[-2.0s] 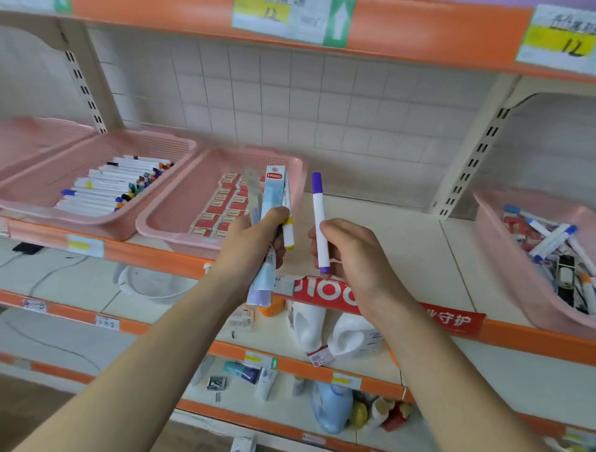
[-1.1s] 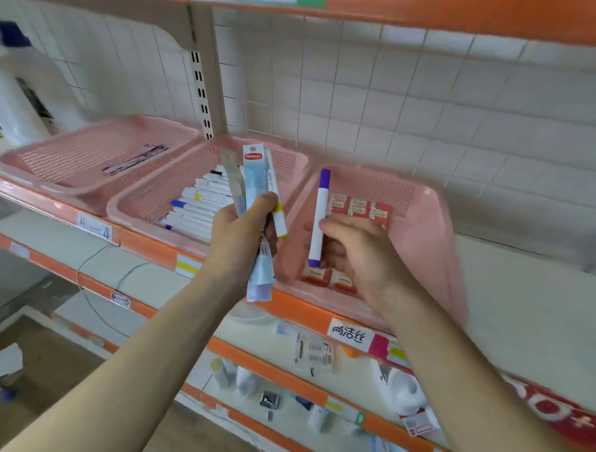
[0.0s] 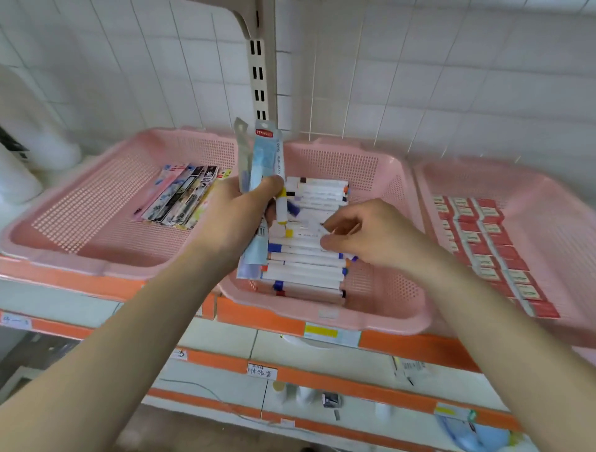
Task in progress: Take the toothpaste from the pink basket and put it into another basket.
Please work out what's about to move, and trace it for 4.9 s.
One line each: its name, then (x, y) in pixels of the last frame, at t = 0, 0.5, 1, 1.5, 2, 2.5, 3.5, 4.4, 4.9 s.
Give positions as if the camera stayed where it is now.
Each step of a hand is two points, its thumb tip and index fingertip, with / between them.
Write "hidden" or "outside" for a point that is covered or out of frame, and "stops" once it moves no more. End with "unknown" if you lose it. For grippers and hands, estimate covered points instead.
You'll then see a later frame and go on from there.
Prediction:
white marker with purple cap: (319, 220) (294, 267) (299, 266) stops
white marker with yellow band: (281, 182) (279, 184) (277, 200) (297, 218) (286, 286) (299, 289) hidden hidden hidden
light blue refill packet with red logo: (260, 194) (259, 193) (260, 201) (265, 206) (251, 203) (278, 214) (130, 158) (94, 199) (94, 199)
lavender refill packet: (248, 261) (240, 253) (238, 267) (230, 267) (242, 256) (273, 225) (82, 153) (95, 155) (140, 157)
pale gray refill packet: (242, 157) (256, 161) (267, 171) (274, 175) (247, 162) (265, 174) (54, 104) (77, 110) (107, 162)
left hand: (277, 180)/(274, 202) (281, 185)/(274, 205) (290, 198)/(273, 221) (295, 216)/(279, 229) (268, 181)/(275, 198) (294, 191)/(300, 205) (82, 129)/(86, 137) (96, 133)/(105, 143) (105, 137)/(131, 150)
right hand: (318, 242)/(319, 230) (304, 277)/(309, 262) (301, 206)/(297, 196) (333, 204)/(334, 194) (322, 292)/(330, 290) (293, 203)/(294, 215) (160, 162)/(153, 152) (104, 139)/(101, 156) (134, 155)/(136, 152)

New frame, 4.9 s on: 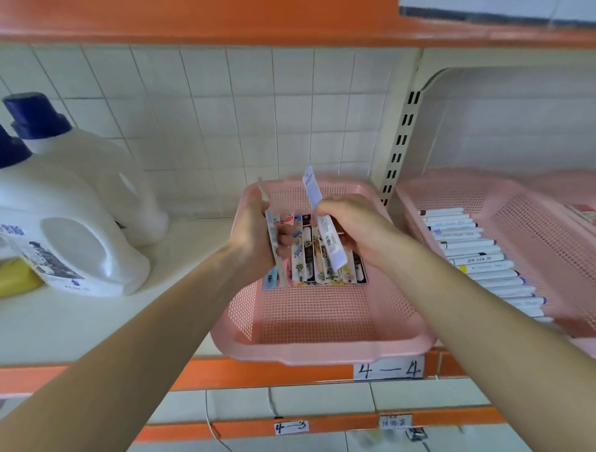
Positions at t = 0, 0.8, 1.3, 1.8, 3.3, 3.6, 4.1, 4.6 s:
lavender refill packet: (324, 219) (313, 244) (306, 249) (304, 249) hidden hidden hidden hidden
pale gray refill packet: (271, 228) (287, 245) (283, 248) (282, 243) hidden hidden hidden hidden
left hand: (270, 203)/(294, 212) (280, 239)/(287, 227) (284, 286)/(282, 257) (282, 295)/(275, 264) outside outside outside outside
right hand: (315, 217)/(318, 214) (312, 244)/(309, 239) (319, 288)/(304, 243) (315, 287)/(299, 244) outside outside outside outside

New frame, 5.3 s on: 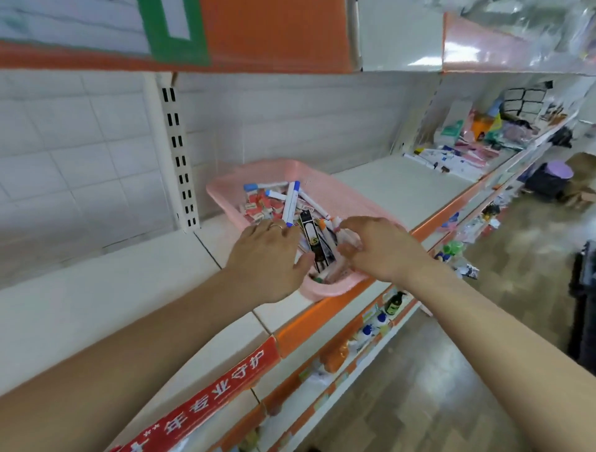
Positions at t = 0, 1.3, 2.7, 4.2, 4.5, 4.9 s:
white marker with pink band: hidden (327, 227) (333, 205) (186, 275) outside outside
plain white marker: hidden hidden (320, 201) (137, 285) outside outside
white marker with red band: hidden hidden (326, 217) (124, 296) outside outside
white marker with blue end: hidden hidden (321, 220) (114, 311) outside outside
green cartoon refill packet: hidden hidden hidden (120, 236) outside outside
pale blue packet with purple refill: hidden hidden (311, 244) (114, 383) outside hidden
black refill packet: (314, 240) (313, 226) (309, 199) (89, 323) outside hidden
left hand: (310, 250)/(292, 236) (324, 247)/(319, 247) (323, 202)/(326, 224) (123, 279)/(140, 320) outside outside
right hand: (340, 244)/(338, 240) (326, 241)/(337, 234) (323, 211)/(324, 219) (181, 264)/(163, 279) outside outside

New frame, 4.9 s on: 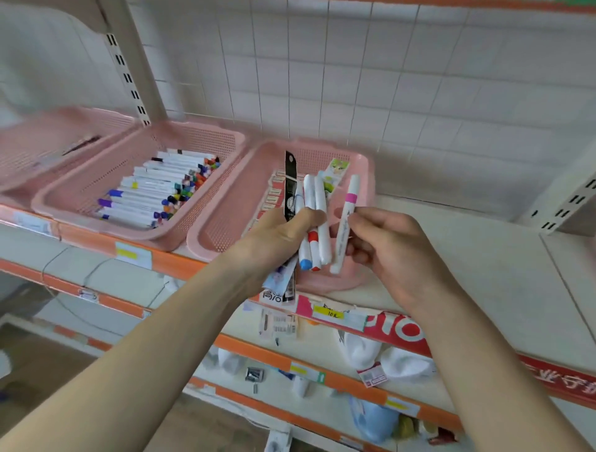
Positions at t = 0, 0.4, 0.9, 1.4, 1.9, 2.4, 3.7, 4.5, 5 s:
white marker with pink band: (345, 224) (255, 181) (140, 143) (136, 166) (122, 180) hidden hidden hidden (108, 176)
plain white marker: (322, 220) (231, 177) (127, 139) (102, 132) (106, 141) (94, 138) (120, 172) hidden hidden
white marker with red band: (312, 223) (218, 178) (107, 138) (78, 129) (81, 136) (68, 133) (54, 135) (54, 146) (82, 170)
white marker with blue end: (303, 229) (215, 189) (111, 143) (89, 136) (93, 150) (80, 145) (69, 147) (65, 150) (69, 141)
green cartoon refill packet: (331, 179) (231, 141) (127, 117) (102, 114) (107, 117) (94, 111) (79, 110) (79, 115) (72, 116)
pale blue packet with purple refill: (281, 275) (199, 229) (97, 172) (77, 161) (80, 174) (67, 174) (55, 181) (44, 177) (56, 173)
black refill packet: (291, 224) (202, 186) (102, 149) (83, 140) (88, 144) (74, 138) (59, 137) (57, 134) (55, 132)
left hand: (331, 213)/(315, 225) (232, 168)/(223, 188) (128, 140)/(116, 146) (104, 129)/(98, 135) (99, 133)/(111, 139) (96, 135)/(100, 137) (75, 131)/(91, 136) (84, 150)/(78, 141) (70, 120)/(81, 145)
right hand: (348, 219)/(331, 226) (259, 177)/(244, 186) (147, 140)/(143, 143) (147, 166)/(148, 162) (135, 173)/(132, 174) (89, 151)/(95, 146) (124, 178)/(123, 170) (90, 136)/(97, 123) (123, 152)/(114, 149)

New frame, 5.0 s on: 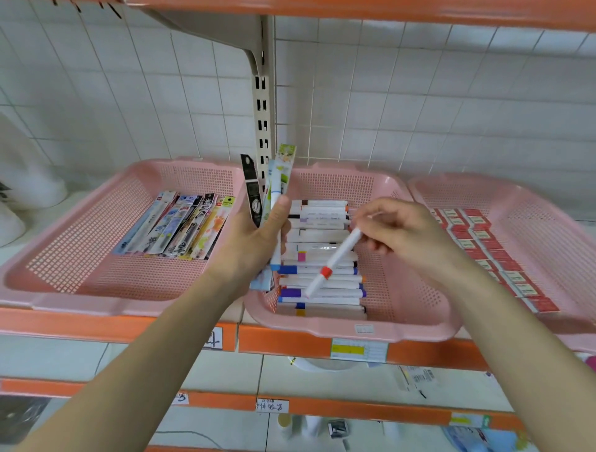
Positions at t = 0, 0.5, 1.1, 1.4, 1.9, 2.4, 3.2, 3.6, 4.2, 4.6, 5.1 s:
white marker with red band: (335, 260) (316, 303) (325, 306) (325, 306) (325, 306) (325, 306) (325, 306) hidden hidden hidden hidden
white marker with blue end: (276, 219) (281, 212) (314, 227) (319, 232) (320, 300) hidden hidden hidden hidden hidden hidden
green cartoon refill packet: (280, 186) (281, 190) (298, 215) (273, 220) (264, 224) (294, 233) (275, 246) (184, 199) (183, 223) (163, 215) (163, 215)
pale blue packet with purple refill: (264, 266) (268, 267) (297, 286) (272, 281) (257, 266) (286, 247) (215, 260) (120, 201) (130, 204) (140, 206) (195, 203)
black refill packet: (255, 210) (262, 208) (281, 214) (251, 201) (238, 208) (268, 236) (181, 259) (91, 193) (104, 189) (115, 202) (120, 200)
left hand: (286, 193)/(286, 222) (283, 206)/(290, 227) (318, 215)/(322, 222) (270, 202)/(285, 217) (262, 209)/(265, 218) (297, 213)/(313, 216) (214, 230)/(221, 245) (128, 176)/(111, 180) (117, 182)/(132, 183) (133, 192)/(139, 196) (125, 171)/(146, 187)
right hand: (357, 225)/(353, 223) (349, 304)/(351, 300) (316, 254)/(316, 247) (328, 258)/(328, 249) (340, 312)/(335, 303) (305, 226)/(303, 242) (279, 255)/(277, 257) (195, 204)/(190, 209) (191, 228)/(193, 226) (115, 198)/(122, 221) (190, 203)/(188, 213)

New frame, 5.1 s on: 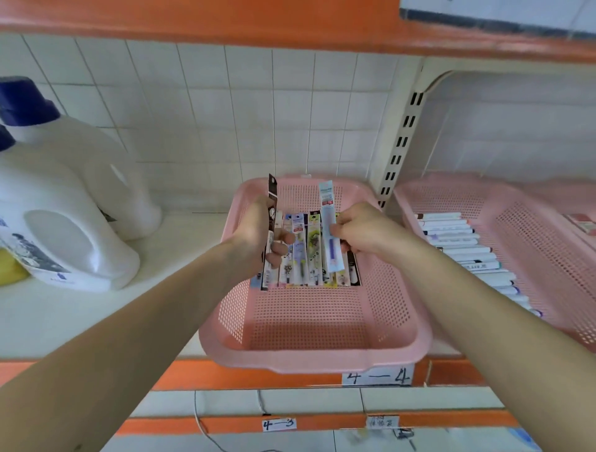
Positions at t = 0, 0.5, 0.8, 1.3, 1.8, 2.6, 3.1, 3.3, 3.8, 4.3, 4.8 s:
pale blue packet with purple refill: (331, 226) (334, 241) (332, 243) (333, 253) (329, 249) (332, 247) (333, 245) (339, 254) (339, 254) hidden hidden
black refill packet: (270, 231) (295, 231) (303, 237) (308, 251) (308, 247) (309, 247) (308, 248) (315, 255) (315, 255) hidden hidden
left hand: (276, 200)/(293, 215) (299, 232)/(303, 228) (308, 235)/(299, 233) (320, 234)/(299, 223) (312, 283)/(311, 248) (303, 288)/(311, 245) (309, 286)/(308, 247) (331, 249)/(321, 228) (591, 279)/(523, 235) outside outside
right hand: (336, 229)/(334, 240) (349, 240)/(343, 244) (346, 244)/(338, 248) (343, 253)/(340, 237) (345, 249)/(336, 251) (333, 289)/(322, 252) (327, 281)/(324, 244) (349, 250)/(346, 221) outside outside outside

